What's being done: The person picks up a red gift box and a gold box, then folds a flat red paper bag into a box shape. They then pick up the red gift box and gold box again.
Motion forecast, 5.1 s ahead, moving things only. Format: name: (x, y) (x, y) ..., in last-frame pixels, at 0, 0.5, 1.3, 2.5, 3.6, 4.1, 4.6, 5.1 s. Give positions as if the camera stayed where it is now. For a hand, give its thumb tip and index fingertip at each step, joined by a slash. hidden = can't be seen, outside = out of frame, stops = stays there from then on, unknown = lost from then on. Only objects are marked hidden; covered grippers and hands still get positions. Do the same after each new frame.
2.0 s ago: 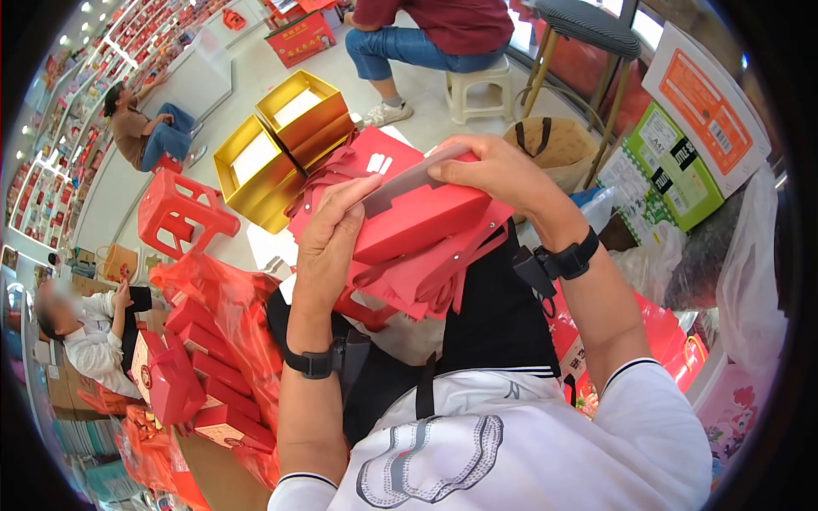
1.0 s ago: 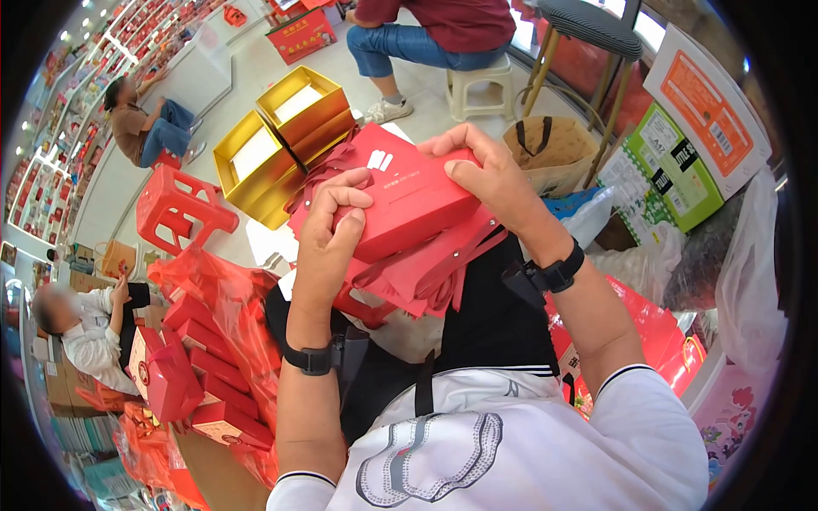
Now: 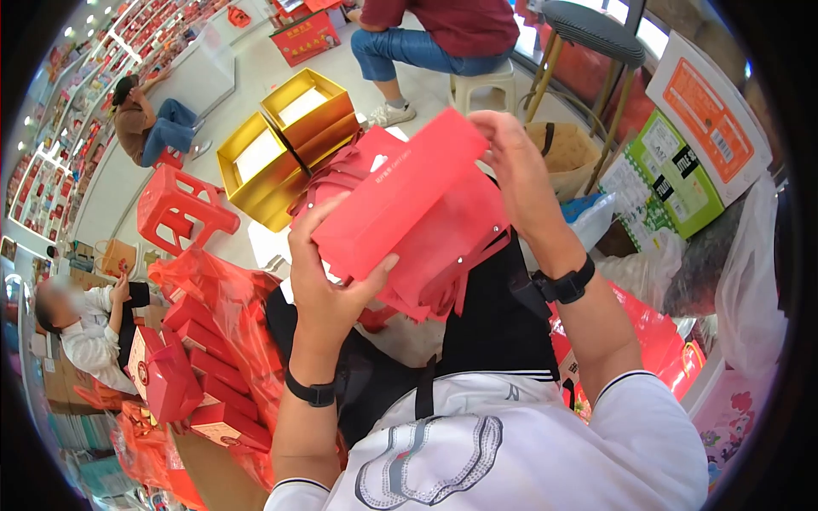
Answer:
red gift box sleeve with handles: (400, 198) (434, 186) (464, 183) (441, 194) (357, 244) (140, 346) (136, 375) (136, 375)
gold box tray: (305, 106) (305, 106) (308, 97) (324, 217) hidden hidden hidden hidden
red gift box sleeve with handles: hidden hidden hidden hidden hidden (409, 238) (409, 238) (433, 227)
left hand: (390, 258)/(330, 202) (424, 227)/(409, 167) (294, 125)/(290, 120) (294, 291)/(298, 278) (318, 342)/(307, 283) (144, 399)/(144, 377) (144, 414)/(129, 410) (275, 302)/(291, 290)
right hand: (501, 119)/(470, 120) (487, 158)/(458, 156) (499, 162)/(465, 159) (472, 153)/(440, 163) (394, 205)/(368, 211) (389, 217)/(371, 220) (447, 183)/(430, 185) (485, 178)/(490, 159)

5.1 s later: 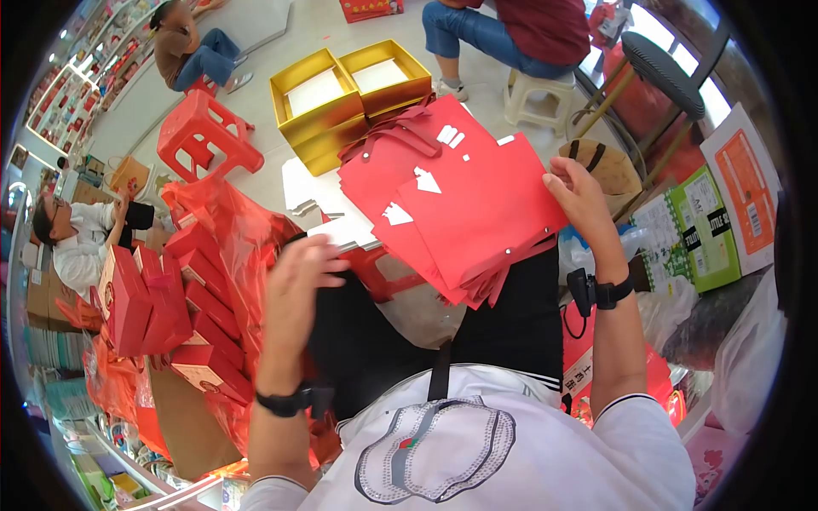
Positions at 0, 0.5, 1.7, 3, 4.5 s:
red gift box sleeve with handles: (483, 211) (486, 207) (465, 284) (444, 207) (483, 197)
left hand: (313, 247)/(328, 238) (430, 227)/(432, 223) (412, 232)/(401, 216) (374, 231)/(377, 209) (434, 176)/(424, 146)
right hand: (547, 177)/(553, 160) (546, 179)/(547, 173) (483, 252)/(485, 230) (519, 222)/(514, 174) (550, 174)/(542, 146)

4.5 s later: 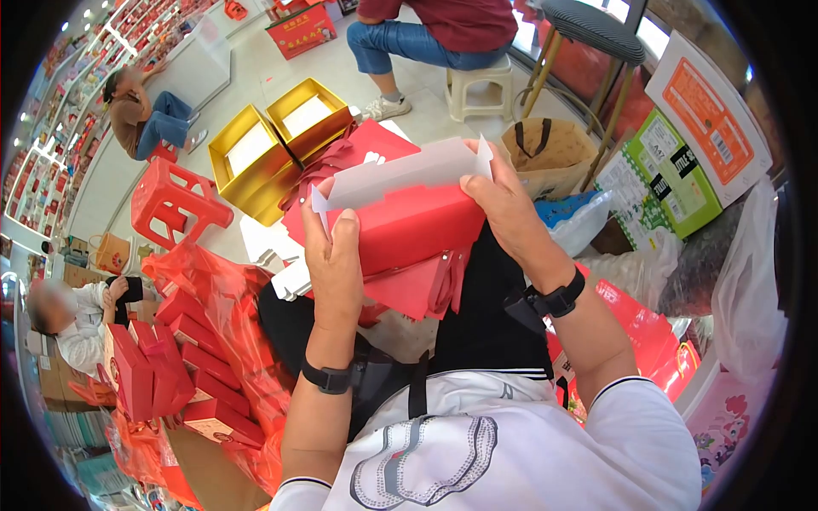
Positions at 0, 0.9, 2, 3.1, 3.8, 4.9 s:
red gift box sleeve with handles: (406, 215) (415, 221) (415, 219) (411, 224) (409, 224) (381, 198)
left hand: (347, 211)/(337, 183) (350, 220)/(347, 179) (345, 214)/(355, 194) (354, 233)/(359, 206) (353, 219)/(360, 201) (376, 247)/(306, 203)
right hand: (464, 175)/(455, 148) (460, 181)/(442, 167) (474, 151)/(453, 156) (455, 186)/(433, 180) (454, 185)/(436, 176) (500, 128)/(464, 144)

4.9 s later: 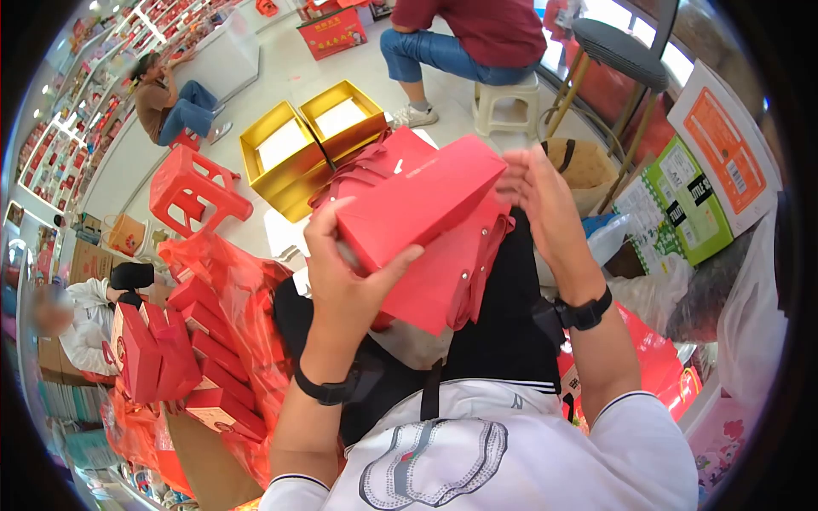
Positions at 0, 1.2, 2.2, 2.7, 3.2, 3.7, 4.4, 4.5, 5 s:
red gift box sleeve with handles: (419, 204) (502, 171) (492, 183) (501, 166) (448, 197) (446, 195) (445, 197) (440, 197) (422, 219)
gold box tray: (277, 142) (277, 142) (277, 142) (277, 142) (277, 142) (276, 142) (327, 232) (328, 231) (325, 238)
red gift box sleeve with handles: hidden (416, 249) (424, 276) (417, 251) (428, 299) stops
stack of flat red paper bags: (428, 262) (407, 233) (411, 243) (406, 234) (411, 297) stops
left hand: (409, 251)/(347, 201) (339, 222)/(309, 213) (376, 314)/(376, 325) (358, 241)/(348, 249) (314, 218)/(293, 206) (267, 188)/(255, 173) (276, 298)/(268, 280) (284, 300)/(275, 285) (308, 300)/(289, 288)
right hand: (534, 147)/(498, 159) (540, 160)/(519, 162) (533, 170)/(512, 172) (547, 163)/(522, 161) (499, 186)/(469, 185) (497, 185)/(468, 185) (493, 176)/(464, 178) (490, 175)/(460, 178) (470, 183)/(444, 188)

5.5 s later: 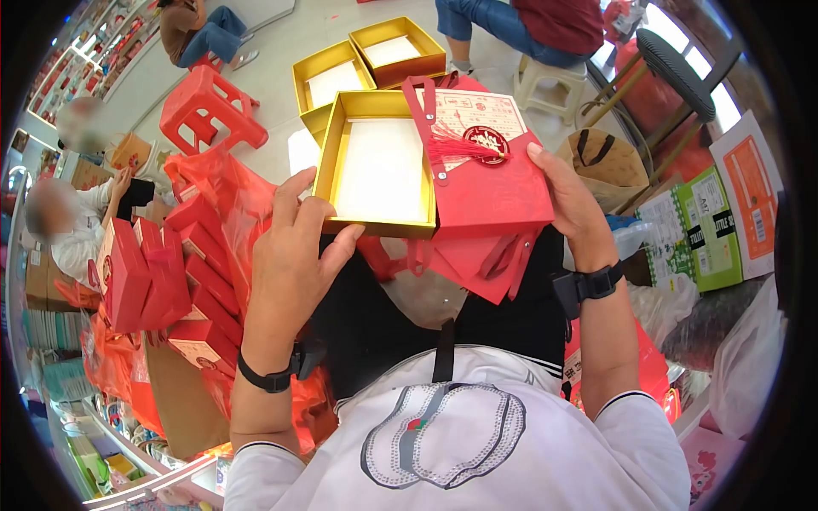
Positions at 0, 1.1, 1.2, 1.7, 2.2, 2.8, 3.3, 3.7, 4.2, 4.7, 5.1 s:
red gift box sleeve with handles: (486, 160) (343, 233) (322, 244) (279, 266) (240, 265) (251, 310) (262, 304) stops
red gift box sleeve with handles: (473, 258) (473, 258) (473, 258) (473, 258) (473, 258) (473, 258) (473, 258) (473, 258) (494, 187) (493, 189) (487, 194)
left hand: (355, 230)/(326, 215) (284, 282)/(294, 246) (268, 283)/(266, 241) (228, 285)/(230, 272) (310, 317)/(291, 301) (327, 326)/(301, 310) (246, 171)/(248, 165) (373, 146)/(353, 138) (406, 203)/(391, 196) (411, 205)/(400, 188) (418, 227)/(416, 233)
right hand: (533, 144)/(505, 145) (407, 226)/(403, 200) (379, 242)/(380, 212) (306, 244)/(317, 224) (265, 267)/(277, 233) (269, 300)/(283, 284) (312, 199)/(307, 178) (544, 135)/(546, 122) (539, 165)/(547, 155) stops

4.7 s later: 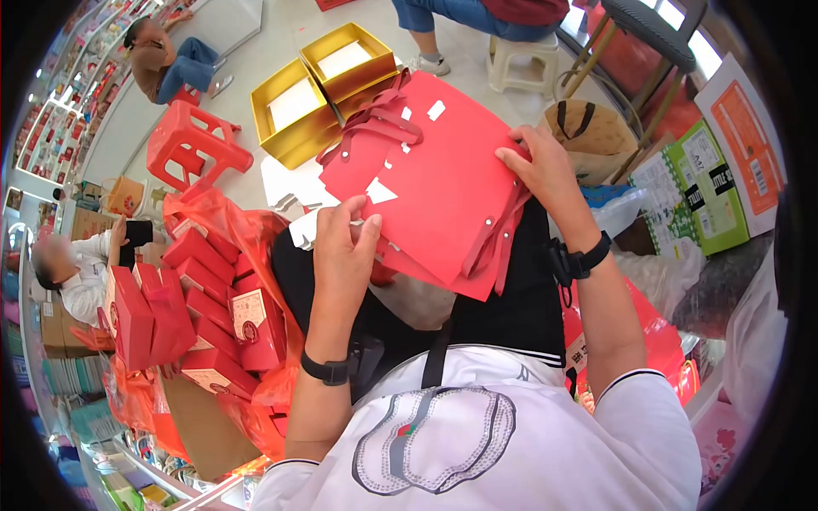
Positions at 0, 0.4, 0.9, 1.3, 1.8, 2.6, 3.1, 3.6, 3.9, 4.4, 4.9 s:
red gift box sleeve with handles: (445, 189) (440, 193) (437, 177) (445, 232) (430, 254) (441, 262) (445, 261) (475, 279) (371, 204) (417, 198) (452, 150)
left hand: (373, 216)/(361, 200) (382, 238)/(385, 242) (397, 220)/(406, 207) (353, 218)/(370, 219) (361, 222)/(356, 217) (376, 223)/(373, 209) (384, 221)/(379, 204) (452, 298)/(428, 230) (319, 222)/(328, 202) (359, 224)/(373, 210) (353, 146)/(371, 117)
right hand: (504, 153)/(514, 138) (505, 152)/(516, 138) (512, 145)/(524, 128) (518, 150)/(533, 106) (439, 219)/(429, 182) (466, 247)/(482, 231) (464, 254)/(455, 238) (489, 255)/(475, 222) (506, 197)/(502, 156) (492, 196)/(492, 164) (556, 106)/(521, 86)

